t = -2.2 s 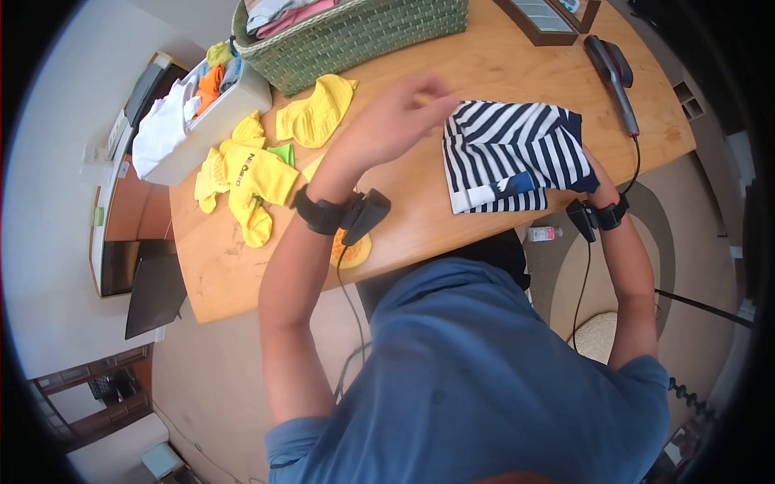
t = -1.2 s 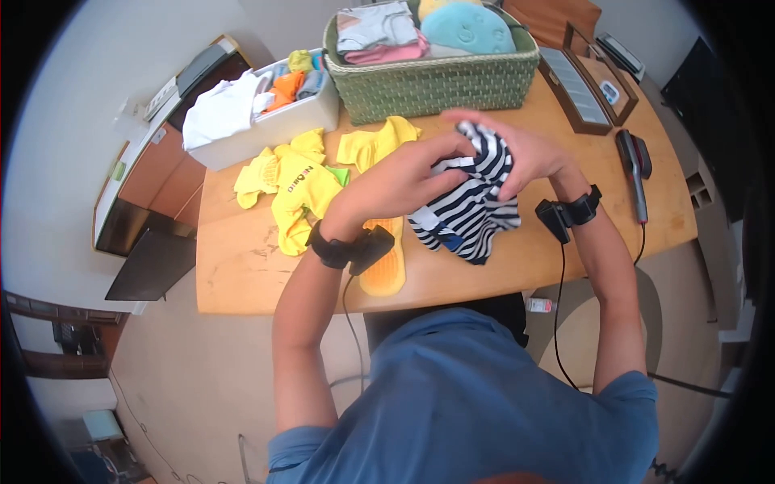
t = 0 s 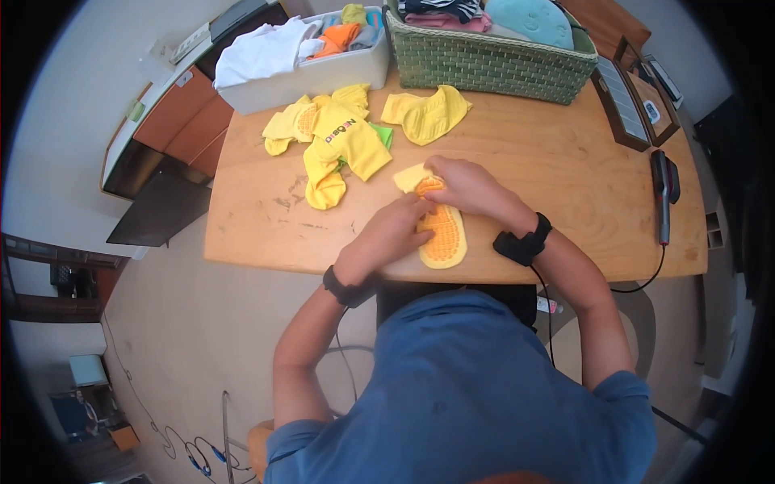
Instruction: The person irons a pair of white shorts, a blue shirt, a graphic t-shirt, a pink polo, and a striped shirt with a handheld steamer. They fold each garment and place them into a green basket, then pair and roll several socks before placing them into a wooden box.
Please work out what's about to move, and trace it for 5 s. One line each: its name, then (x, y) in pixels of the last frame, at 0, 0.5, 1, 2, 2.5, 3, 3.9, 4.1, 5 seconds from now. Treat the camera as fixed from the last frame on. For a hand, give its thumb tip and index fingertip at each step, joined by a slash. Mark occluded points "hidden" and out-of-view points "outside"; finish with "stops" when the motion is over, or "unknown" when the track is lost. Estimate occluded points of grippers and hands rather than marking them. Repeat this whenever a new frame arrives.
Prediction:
pale yellow sock with orange grips: (437, 220) (514, 145) (516, 157) (540, 165) (540, 155) (548, 165) stops
yellow NEOBIO sock: (352, 138) (352, 138) (352, 138) (416, 146) (433, 136) (463, 150) (494, 165) (486, 164) (497, 167)
yellow NEOBIO sock: (408, 113) (421, 115) (496, 134) (505, 142) (505, 142) (502, 146) (607, 151) (603, 148) (512, 155)
yellow NEOBIO sock: (436, 115) (441, 113) (463, 137) (498, 114) stops
left hand: (431, 234)/(431, 213) (419, 129)/(412, 113) (479, 187)/(482, 169) (396, 120)/(412, 93) (441, 120)/(449, 107) (481, 140)/(482, 130) (509, 110)/(511, 92) (488, 111)/(496, 106) (490, 123)/(491, 117)
right hand: (431, 193)/(432, 171) (536, 123)/(520, 109) (519, 126)/(505, 115) (528, 128)/(515, 120) (548, 113)/(554, 100) (497, 141)/(495, 123) (598, 121)/(580, 103) (588, 122)/(569, 106) (515, 133)/(518, 125)

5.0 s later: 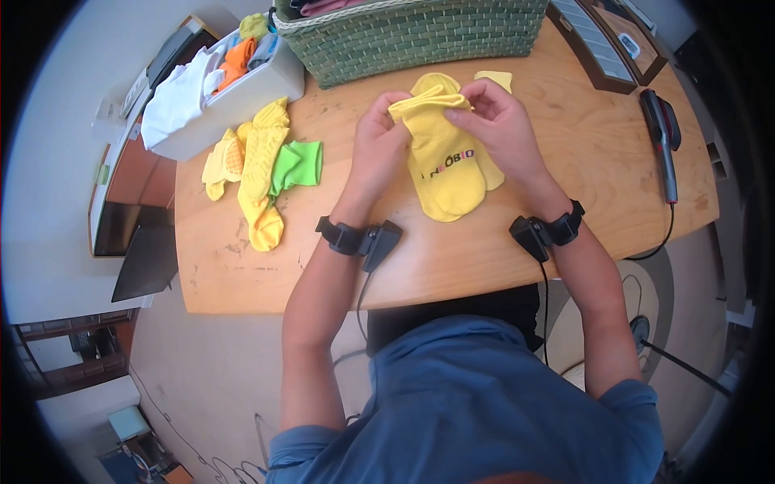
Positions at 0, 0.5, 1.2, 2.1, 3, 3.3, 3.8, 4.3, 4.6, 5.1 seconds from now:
yellow NEOBIO sock: (443, 160) (443, 157) (467, 159) (448, 171) (448, 158) (445, 168) (452, 155) (446, 156) (443, 149) (437, 134)
yellow NEOBIO sock: (438, 155) (443, 152) (475, 150) (450, 166) (447, 153) (444, 163) (450, 150) (446, 149) (442, 142) (436, 129)
left hand: (415, 110)/(418, 100) (409, 103)/(419, 94) (433, 128)/(434, 109) (436, 137)/(443, 125) (439, 132)/(437, 108) (433, 139)/(435, 114) (447, 137)/(443, 106) (439, 137)/(440, 111) (433, 137)/(435, 113) (433, 122)/(432, 104)
right hand: (449, 115)/(454, 103) (446, 116)/(449, 109) (455, 125)/(452, 105) (452, 128)/(446, 118) (453, 126)/(443, 105) (460, 126)/(447, 113) (452, 124)/(444, 99) (449, 132)/(442, 106) (452, 125)/(442, 106) (452, 123)/(443, 101)

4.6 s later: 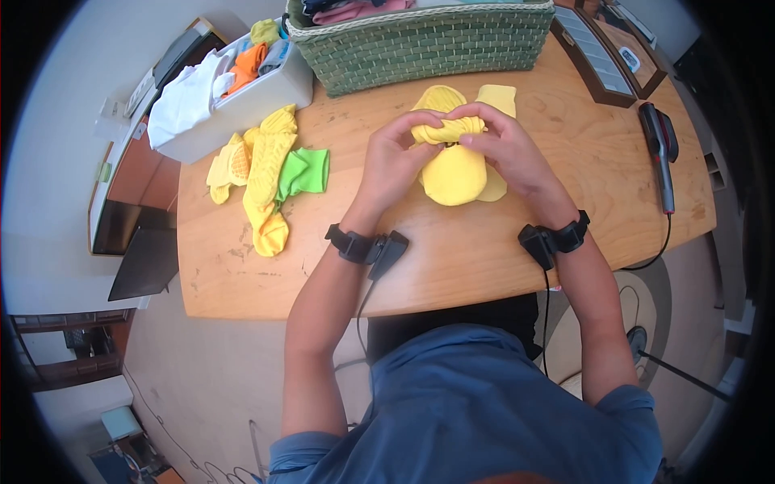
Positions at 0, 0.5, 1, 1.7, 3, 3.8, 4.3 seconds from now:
pale yellow sock with orange grips: (496, 100) (496, 100) (496, 100) (496, 100) (486, 143) (536, 142) (512, 153)
yellow NEOBIO sock: (452, 160) (447, 145) (450, 140) (601, 64) (615, 84) stops
yellow NEOBIO sock: (452, 152) (447, 141) (450, 140) (601, 64) (615, 84) stops
yellow NEOBIO sock: (440, 100) (440, 100) (440, 100) (440, 100) (422, 129) (414, 147) (423, 121)
left hand: (440, 148)/(443, 125) (441, 133)/(440, 116) (447, 149)/(441, 120) (458, 157)/(453, 132) (411, 124)/(407, 105) (396, 108)/(398, 97) (379, 115)/(371, 102)
right hand: (460, 137)/(450, 118) (459, 135)/(451, 114) (457, 151)/(457, 132) (610, 75)/(599, 51) (492, 107)/(489, 104) (563, 107)/(551, 121) (532, 109)/(518, 130)

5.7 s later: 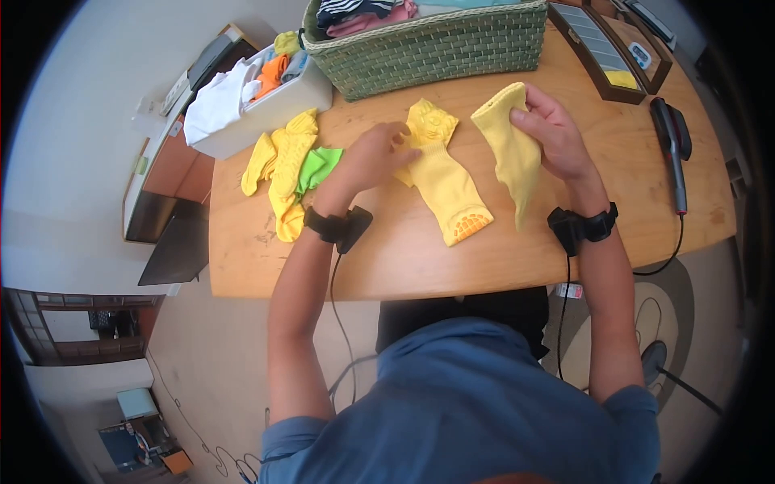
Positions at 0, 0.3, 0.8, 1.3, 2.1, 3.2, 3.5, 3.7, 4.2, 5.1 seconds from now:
pale yellow sock with orange grips: (511, 148) (480, 196) (456, 168) (449, 174) (445, 185) (441, 179) (441, 184) (433, 178) (435, 177) (440, 167)
pale yellow sock with orange grips: (446, 191) (437, 190) (438, 116) (437, 121) (451, 172) (454, 177) (450, 178) (443, 175) (439, 172) (433, 139)
left hand: (416, 150)/(406, 137) (424, 150)/(419, 137) (433, 137)/(435, 121) (429, 148)/(428, 126) (439, 157)/(442, 139) (446, 146)/(444, 128) (444, 156)/(447, 136) (439, 162)/(447, 141) (449, 152)/(445, 129) (450, 155)/(446, 127)
right hand: (514, 111)/(493, 100) (463, 154)/(451, 148) (465, 135)/(453, 125) (459, 144)/(454, 132) (467, 145)/(455, 133) (457, 143)/(449, 130) (462, 146)/(450, 132) (466, 150)/(455, 137) (456, 146)/(453, 128) (461, 144)/(456, 128)

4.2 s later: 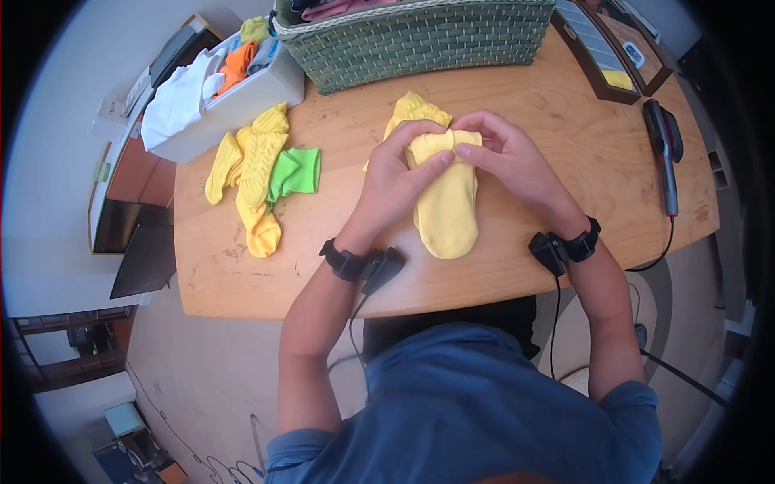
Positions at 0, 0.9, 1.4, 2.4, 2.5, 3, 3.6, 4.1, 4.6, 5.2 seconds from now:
pale yellow sock with orange grips: (446, 196) (454, 185) (450, 172) (476, 169) (515, 127) (603, 50) (601, 58) (604, 59) stops
pale yellow sock with orange grips: (448, 189) (444, 149) (445, 147) (477, 166) (515, 127) (603, 50) (601, 58) (604, 59) stops
yellow NEOBIO sock: (415, 113) (415, 113) (415, 113) (415, 113) (415, 113) (415, 113) (415, 113) (410, 129) (418, 150) (428, 159)
left hand: (449, 158)/(444, 131) (450, 162)/(445, 128) (446, 162)/(442, 126) (463, 189)/(456, 131) (467, 188)/(460, 137) (466, 191)/(468, 151) (468, 192)/(470, 158) (421, 148)/(417, 126) (403, 150)/(399, 131) (413, 137)/(413, 122)
right hand: (459, 153)/(453, 130) (465, 151)/(458, 131) (460, 148)/(452, 130) (499, 184)/(471, 146) (536, 148)/(510, 112) (611, 52)/(602, 44) (611, 51)/(605, 47) (587, 56)/(579, 44) (457, 127)/(452, 105) (447, 155)/(433, 121)

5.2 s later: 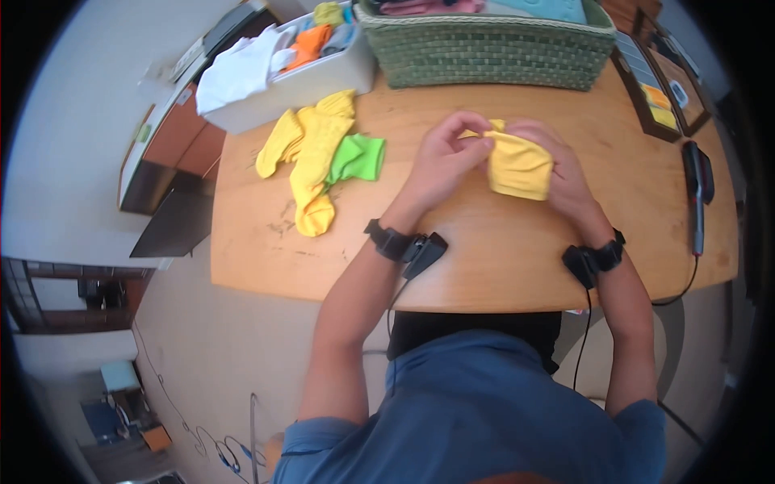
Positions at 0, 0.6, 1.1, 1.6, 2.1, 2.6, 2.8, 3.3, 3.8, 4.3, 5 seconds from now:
yellow NEOBIO sock: (517, 162) (529, 188) (532, 171) (525, 168) (529, 168) (566, 202) (573, 197) (566, 195) (562, 117) (544, 172) (535, 180)
yellow NEOBIO sock: (316, 151) (316, 151) (368, 113) (463, 183) (469, 185) (544, 188) (556, 177) (548, 176) (561, 170) (547, 183) (537, 186)
left hand: (488, 141)/(488, 128) (378, 115)/(367, 98) (349, 75)/(348, 78) (459, 178)/(465, 138) (465, 161)/(470, 143) (547, 138)/(544, 127) (553, 132)/(549, 119) (527, 137)/(524, 121) (551, 180)/(551, 126) (535, 153)/(535, 129) (520, 156)/(539, 147)
right hand: (514, 164)/(506, 130) (520, 159)/(510, 149) (536, 142)/(523, 129) (542, 129)/(535, 104) (540, 134)/(530, 119) (576, 127)/(556, 112) (572, 133)/(555, 115) (562, 139)/(560, 121) (594, 139)/(592, 116) (560, 152)/(561, 122) (552, 139)/(534, 132)

